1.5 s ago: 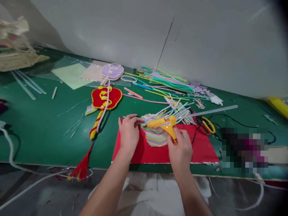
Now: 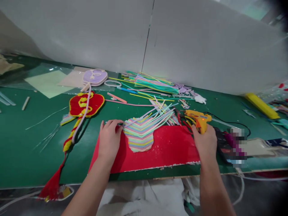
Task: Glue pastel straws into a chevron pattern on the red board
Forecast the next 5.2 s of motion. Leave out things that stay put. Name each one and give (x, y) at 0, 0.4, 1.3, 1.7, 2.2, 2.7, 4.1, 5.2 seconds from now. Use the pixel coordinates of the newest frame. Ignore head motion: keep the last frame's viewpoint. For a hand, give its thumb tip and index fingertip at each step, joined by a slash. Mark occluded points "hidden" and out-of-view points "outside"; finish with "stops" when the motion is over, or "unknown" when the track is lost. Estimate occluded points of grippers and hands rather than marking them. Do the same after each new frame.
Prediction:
yellow hot glue gun: (199, 119) (198, 116) (193, 116) stops
lilac pipe cleaner: (141, 117) (138, 120) (158, 124) (156, 122) (155, 122) (157, 123) (153, 125) (153, 124)
left hand: (120, 127)/(124, 124) (117, 126)/(121, 127) (139, 141)/(141, 143) (130, 147)/(137, 138) (139, 161)/(139, 141) (144, 163)/(139, 141) (147, 159)/(145, 141) (147, 152)/(151, 137)
right hand: (194, 126)/(200, 124) (192, 119)/(197, 120) (155, 127)/(153, 130) (153, 128)/(153, 134) (151, 128)/(152, 132) (151, 127)/(153, 134) (156, 128)/(158, 132) (155, 145)/(150, 131)

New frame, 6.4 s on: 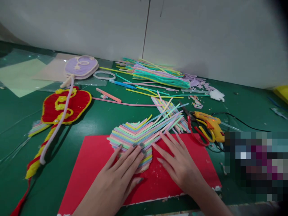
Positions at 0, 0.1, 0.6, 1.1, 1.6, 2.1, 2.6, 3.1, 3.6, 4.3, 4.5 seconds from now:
left hand: (140, 174)/(146, 155) (137, 175)/(144, 155) (109, 152)/(110, 135) (107, 148)/(110, 131) (136, 162)/(141, 143) (135, 172)/(143, 154) (136, 156)/(143, 152) (138, 147)/(140, 148) (139, 147)/(141, 148) (138, 146)/(141, 147) (138, 144)/(141, 146)
right hand: (162, 158)/(152, 144) (161, 158)/(152, 144) (168, 152)/(162, 145) (160, 153)/(154, 146) (199, 129)/(199, 126) (172, 138)/(164, 134) (152, 143)/(150, 144) (152, 142)/(150, 144) (153, 142)/(150, 144) (160, 140)/(157, 142) (159, 139)/(157, 142)

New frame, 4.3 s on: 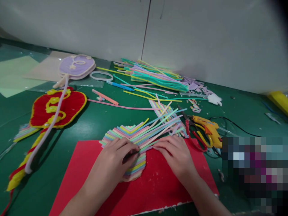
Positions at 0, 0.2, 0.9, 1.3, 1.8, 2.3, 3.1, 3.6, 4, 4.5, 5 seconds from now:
lilac pipe cleaner: (148, 148) (149, 148) (148, 147) (144, 150) (137, 151) (135, 151) (136, 150) (136, 150) (148, 146) stops
left hand: (135, 153)/(138, 153) (135, 150)/(138, 152) (125, 150)/(131, 151) (118, 156)/(123, 154) (116, 154)/(123, 153) (112, 154)/(118, 151) (100, 143)/(104, 142) (125, 181)/(124, 151) (126, 181)/(125, 151) (140, 183)/(143, 156) (135, 183)/(141, 156)
right hand: (158, 146)/(154, 148) (157, 145)/(155, 148) (157, 144)/(153, 144) (142, 159)/(137, 157) (136, 155)/(131, 157) (135, 156)/(131, 158) (135, 156)/(129, 157) (134, 157)/(129, 157) (162, 146)/(158, 144) (151, 172)/(144, 151) (152, 170)/(145, 149)

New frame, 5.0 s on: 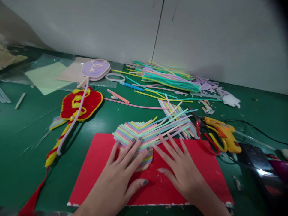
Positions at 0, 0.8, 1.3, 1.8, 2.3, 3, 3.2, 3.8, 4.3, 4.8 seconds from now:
pale yellow pipe cleaner: hidden (168, 69) (168, 69) (168, 69) (168, 69) (168, 69) (168, 69) (170, 73) (173, 57) (157, 147)
left hand: (143, 176)/(149, 151) (125, 167)/(124, 141) (126, 170)/(128, 146) (127, 172)/(132, 149) (127, 173)/(131, 149) (132, 156)/(139, 137) (134, 154)/(140, 137) (127, 147)/(132, 136) (120, 145)/(124, 129) (143, 177)/(153, 171)
right hand: (159, 166)/(154, 145) (144, 172)/(138, 151) (143, 174)/(137, 151) (149, 163)/(148, 137) (152, 156)/(147, 136) (161, 141)/(156, 126) (177, 108)/(174, 109) (170, 73)/(174, 71) (178, 62)/(175, 63) (174, 153)/(166, 149)

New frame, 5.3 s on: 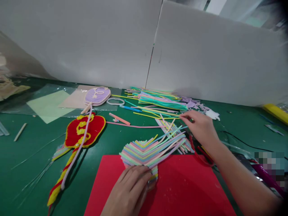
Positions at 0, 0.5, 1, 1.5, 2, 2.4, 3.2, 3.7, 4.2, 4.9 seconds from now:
bright yellow pipe cleaner: (158, 118) (157, 118) (159, 114) (170, 158) (170, 120) (172, 131) (157, 186) stops
left hand: (146, 184)/(154, 175) (144, 186)/(148, 185) (149, 195)/(154, 190) (133, 204)/(141, 187) (133, 205)/(143, 192) (135, 204)/(145, 192) (128, 196)/(132, 174) (134, 197)/(137, 174) (134, 197)/(137, 173) (137, 194)/(135, 168)
right hand: (181, 117)/(179, 118) (156, 119)/(156, 119) (161, 119)/(154, 118) (176, 162)/(170, 159) (176, 119)/(174, 120) (183, 131)/(174, 131) (158, 184)/(157, 190) stops

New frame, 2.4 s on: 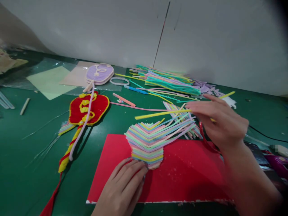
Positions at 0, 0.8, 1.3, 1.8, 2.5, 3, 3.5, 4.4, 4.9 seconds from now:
pale yellow pipe cleaner: hidden hidden hidden hidden hidden hidden hidden (174, 97) (175, 88)
bright yellow pipe cleaner: (188, 110) (162, 166) (161, 166) (161, 167) (162, 166) (183, 123) (173, 93) (170, 101) (170, 101)
left hand: (139, 179)/(150, 170) (132, 171)/(137, 153) (138, 173)/(141, 153) (138, 173)/(142, 153) (141, 170)/(139, 148) (148, 178)/(149, 153) (145, 172)/(146, 153) (142, 162)/(146, 148) (139, 161)/(144, 147)
right hand: (199, 113)/(189, 111) (163, 164)/(162, 169) (162, 164)/(160, 169) (163, 165)/(160, 169) (163, 163)/(160, 168) (184, 127)/(185, 128) (173, 92)/(173, 94) (176, 94)/(175, 95) (177, 87)/(173, 86)

